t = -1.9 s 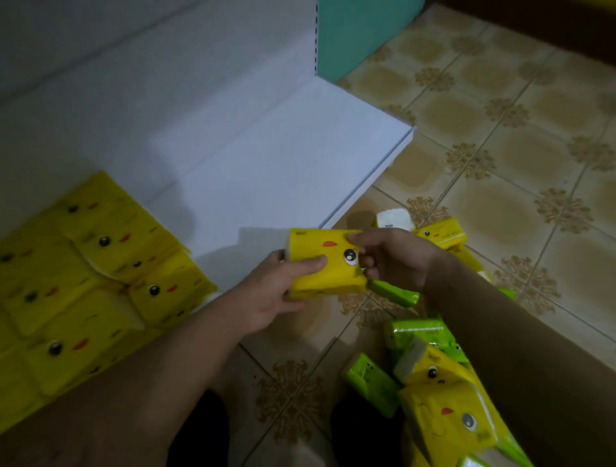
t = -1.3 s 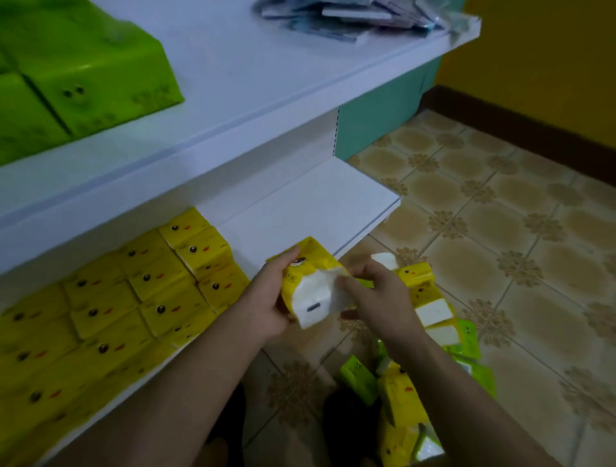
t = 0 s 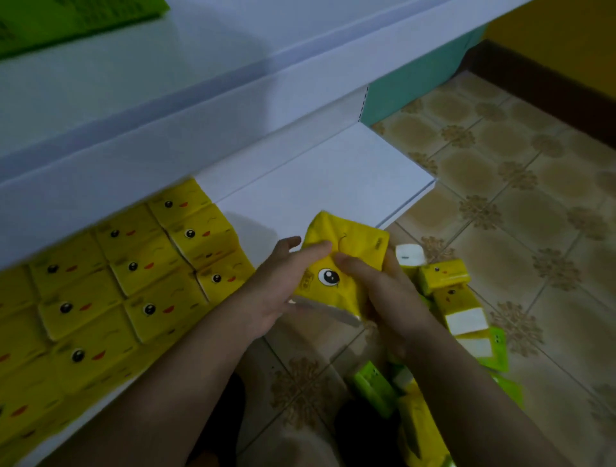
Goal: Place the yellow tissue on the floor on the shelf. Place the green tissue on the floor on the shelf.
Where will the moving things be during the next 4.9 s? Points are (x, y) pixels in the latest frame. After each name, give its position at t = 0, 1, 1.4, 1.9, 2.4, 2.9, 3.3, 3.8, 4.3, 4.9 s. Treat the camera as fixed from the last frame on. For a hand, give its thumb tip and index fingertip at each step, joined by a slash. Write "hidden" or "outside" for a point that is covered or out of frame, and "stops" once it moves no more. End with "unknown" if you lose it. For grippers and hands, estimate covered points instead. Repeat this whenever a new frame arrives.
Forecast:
yellow tissue pack: (341, 265) (371, 242) (378, 242) (374, 249) (363, 242) (344, 251) (319, 262) (224, 257) (224, 263) (218, 269)
left hand: (336, 242)/(319, 237) (362, 244)/(345, 253) (357, 252)/(347, 259) (379, 240)/(361, 224) (331, 206)/(338, 220) (343, 223)/(325, 224) (322, 305)/(287, 220) (238, 284)/(205, 231) (251, 286)/(250, 253) (361, 364)/(350, 348)
right hand: (333, 255)/(343, 238) (366, 251)/(404, 232) (373, 254)/(422, 234) (385, 237)/(378, 241) (367, 235)/(386, 240) (349, 251)/(379, 210) (327, 256)/(348, 235) (311, 261)/(327, 241) (326, 264)/(332, 251) (382, 365)/(392, 358)

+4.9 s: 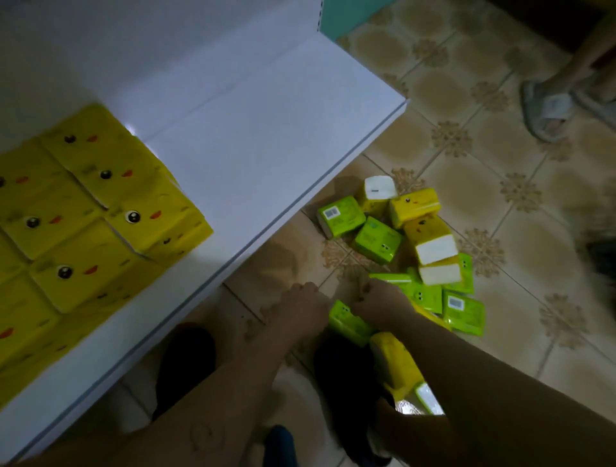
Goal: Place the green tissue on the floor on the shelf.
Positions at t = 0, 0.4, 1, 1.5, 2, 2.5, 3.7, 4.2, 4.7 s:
green tissue pack: (349, 323) (335, 315) (258, 212) (270, 192) (283, 174) (324, 116) hidden hidden hidden
left hand: (330, 304)/(318, 288) (298, 295)/(293, 292) (249, 209)/(238, 195) (262, 218)/(285, 135) (267, 215)/(292, 132) (319, 212)/outside unknown
right hand: (353, 302)/(362, 293) (343, 321)/(351, 305) (282, 240)/(299, 195) (271, 188)/(298, 172) (320, 154)/(297, 146) (323, 117)/(299, 86) unknown

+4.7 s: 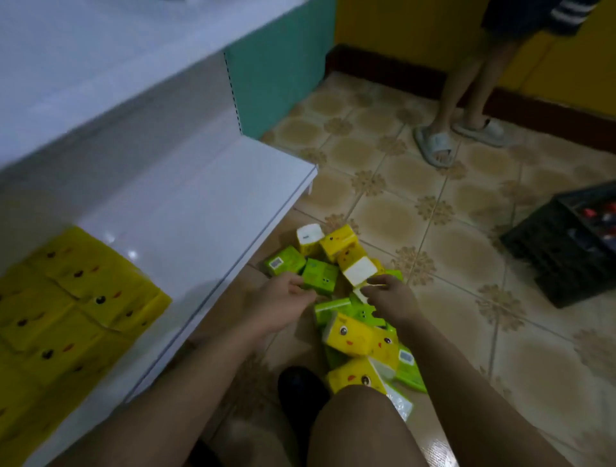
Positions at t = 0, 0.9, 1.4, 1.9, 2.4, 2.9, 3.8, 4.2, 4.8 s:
yellow tissue pack: (349, 335) (325, 317) (192, 238) (127, 226) (123, 231) stops
yellow tissue pack: (356, 378) (356, 378) (356, 378) (356, 378) (356, 378) (288, 333) (282, 315) (267, 270) (218, 249)
left hand: (318, 294)/(310, 287) (299, 325)/(294, 290) (204, 256)/(180, 200) (156, 242)/(163, 221) (206, 255)/(202, 240) (287, 329)/(277, 334) (259, 308)/(272, 319) (253, 262)/(254, 252) (203, 252)/(186, 259)
right hand: (361, 291)/(365, 283) (328, 314)/(337, 302) (204, 224)/(217, 215) (240, 234)/(244, 238) (264, 273)/(271, 269) (293, 323)/(294, 317) (291, 293)/(299, 307) (290, 259)/(291, 265) (233, 253)/(254, 229)

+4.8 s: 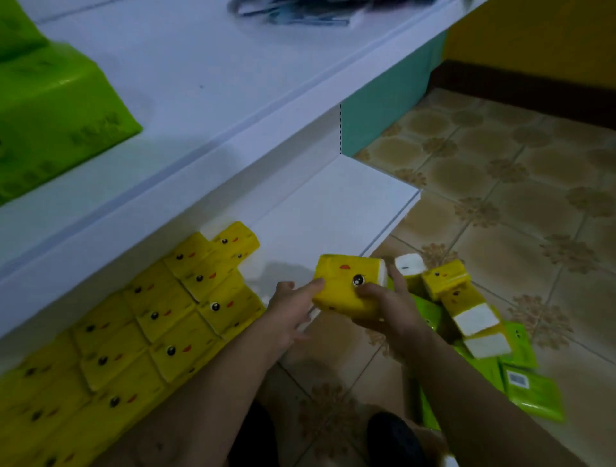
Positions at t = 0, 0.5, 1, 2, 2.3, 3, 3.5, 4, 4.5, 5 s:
yellow tissue pack: (350, 285) (304, 260) (264, 257) (256, 261) stops
green tissue pack: (437, 399) (437, 399) (437, 399) (437, 399) (436, 389) (411, 345) (395, 382) hidden outside outside
left hand: (325, 281)/(302, 284) (323, 261)/(285, 231) (265, 269)/(269, 250) (410, 385)/(411, 378) (391, 383)/(390, 377) (400, 340)/(397, 344) (390, 366)/(351, 318) unknown
right hand: (357, 287)/(376, 262) (304, 297)/(325, 268) (330, 294)/(348, 281) (435, 399)/(460, 399) (408, 397)/(462, 383) (423, 373)/(395, 332) (420, 365)/(406, 342) (66, 16)/(157, 74) outside/(8, 35) outside

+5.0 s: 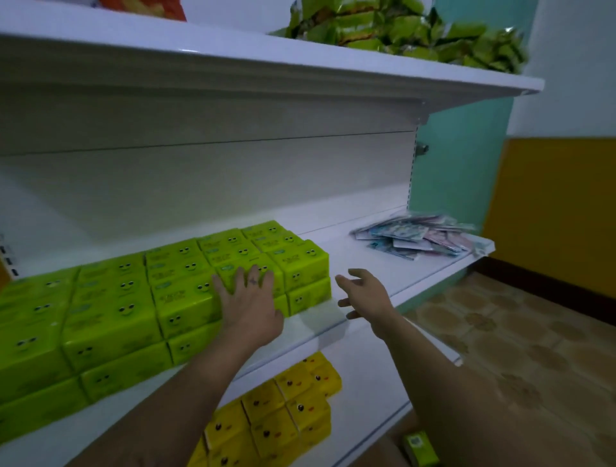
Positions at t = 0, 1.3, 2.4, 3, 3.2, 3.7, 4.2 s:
green tissue pack: outside outside outside (421, 446) (421, 429) (404, 399) (376, 391)
left hand: (282, 305)/(271, 266) outside/(460, 464) outside (416, 460)/(420, 435) (406, 454)/(415, 430) (393, 400)/(384, 389) (388, 398)/(367, 378)
right hand: (338, 275)/(348, 271) outside outside (443, 448)/(428, 454) (428, 429)/(423, 425) (409, 392)/(412, 403) (372, 407)/(375, 405)

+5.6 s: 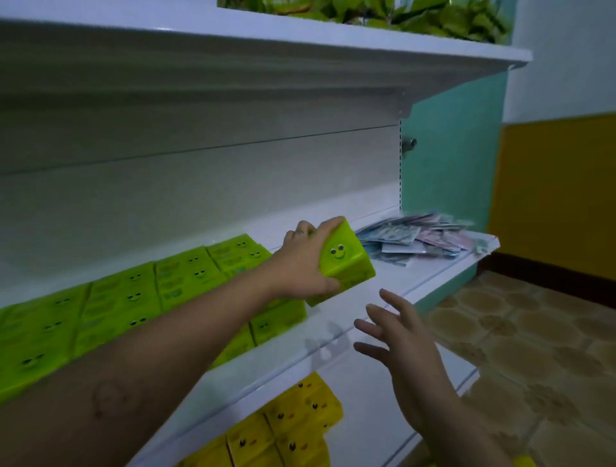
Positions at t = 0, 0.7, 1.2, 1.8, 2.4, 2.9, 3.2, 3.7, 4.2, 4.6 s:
green tissue pack: (339, 260) (279, 266) (279, 257) (279, 257) (279, 257) (279, 257) (279, 257) hidden hidden hidden
yellow tissue pack: outside outside outside outside outside outside (411, 442) (396, 437) (346, 425) (339, 428)
left hand: (339, 282)/(341, 214) (275, 262)/(286, 240) (388, 299)/(390, 286) outside outside outside/(446, 442) (408, 441)/(403, 427) outside/(402, 402) outside/(353, 447) (361, 461)/(359, 435)
right hand: (370, 307)/(372, 289) (354, 300)/(357, 289) (418, 343)/(417, 335) outside outside outside/(473, 458) (420, 433)/(420, 439) (389, 442)/(399, 428) (409, 448)/(421, 444) outside/(436, 466)

